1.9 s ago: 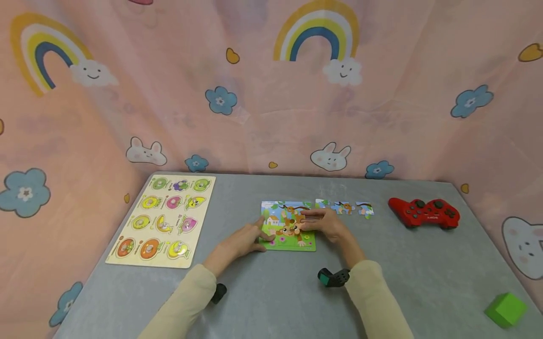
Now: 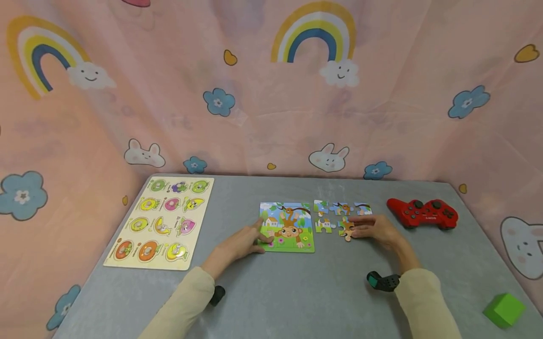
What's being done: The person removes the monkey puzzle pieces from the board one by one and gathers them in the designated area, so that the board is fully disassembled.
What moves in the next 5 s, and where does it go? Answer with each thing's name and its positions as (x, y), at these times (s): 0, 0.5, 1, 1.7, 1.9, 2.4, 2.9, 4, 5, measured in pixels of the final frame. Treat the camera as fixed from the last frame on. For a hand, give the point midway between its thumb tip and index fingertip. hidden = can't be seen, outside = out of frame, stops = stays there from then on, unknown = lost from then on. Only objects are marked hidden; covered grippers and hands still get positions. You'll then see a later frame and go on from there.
right hand: (357, 226) (356, 224) (356, 225) (357, 223) (359, 222) (355, 221) (342, 221) (315, 221) (312, 224)

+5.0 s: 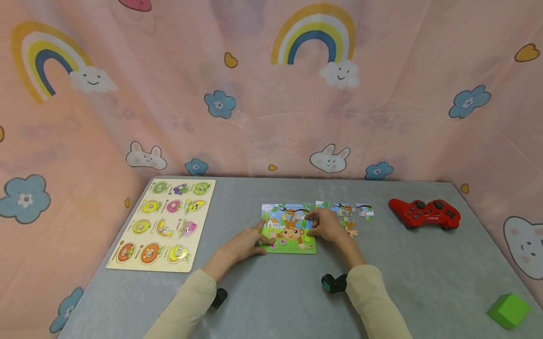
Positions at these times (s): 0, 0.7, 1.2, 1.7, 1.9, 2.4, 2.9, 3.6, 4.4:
tree and sky puzzle piece: (305, 227) (304, 226) (305, 225) (312, 226) (316, 226) (329, 227) (342, 227) (363, 228) (370, 229)
right hand: (313, 225) (311, 225) (315, 224) (323, 226) (328, 226) (340, 225) (354, 225) (373, 225) (379, 227)

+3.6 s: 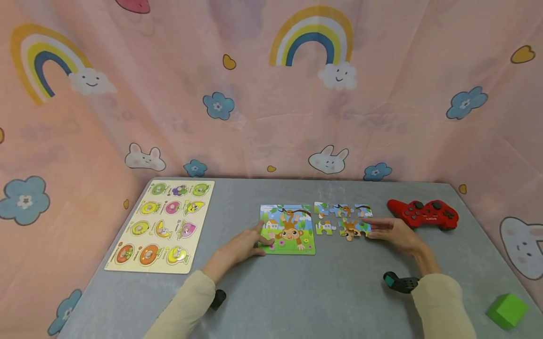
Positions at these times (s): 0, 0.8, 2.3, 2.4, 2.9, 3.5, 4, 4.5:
right hand: (371, 226) (378, 228) (344, 221) (335, 222) (284, 229) (280, 237) stops

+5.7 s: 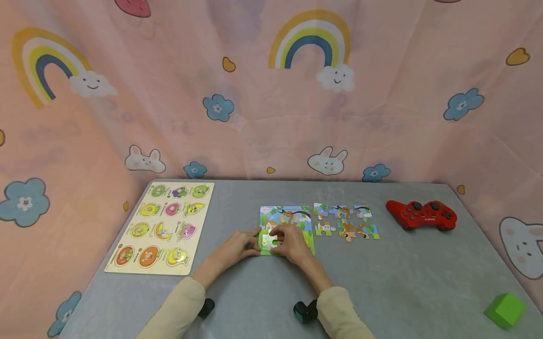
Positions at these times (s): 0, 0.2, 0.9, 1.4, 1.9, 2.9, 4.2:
green flower corner puzzle piece: (270, 244) (269, 245) (282, 244) (307, 248) (323, 250) (327, 250) hidden
right hand: (277, 241) (277, 241) (294, 240) (316, 244) (332, 247) (337, 246) (299, 239)

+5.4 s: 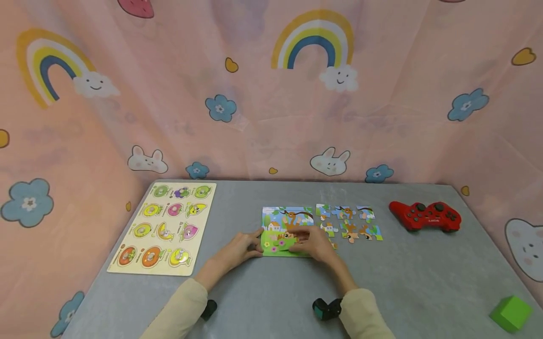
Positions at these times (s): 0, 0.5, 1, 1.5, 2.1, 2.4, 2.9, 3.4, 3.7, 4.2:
monkey face and grass puzzle piece: (289, 246) (301, 243) (322, 246) (347, 250) (355, 253) stops
right hand: (296, 239) (314, 239) (331, 243) (355, 246) (365, 249) (365, 251) (362, 237) (338, 235) (323, 238) (316, 242)

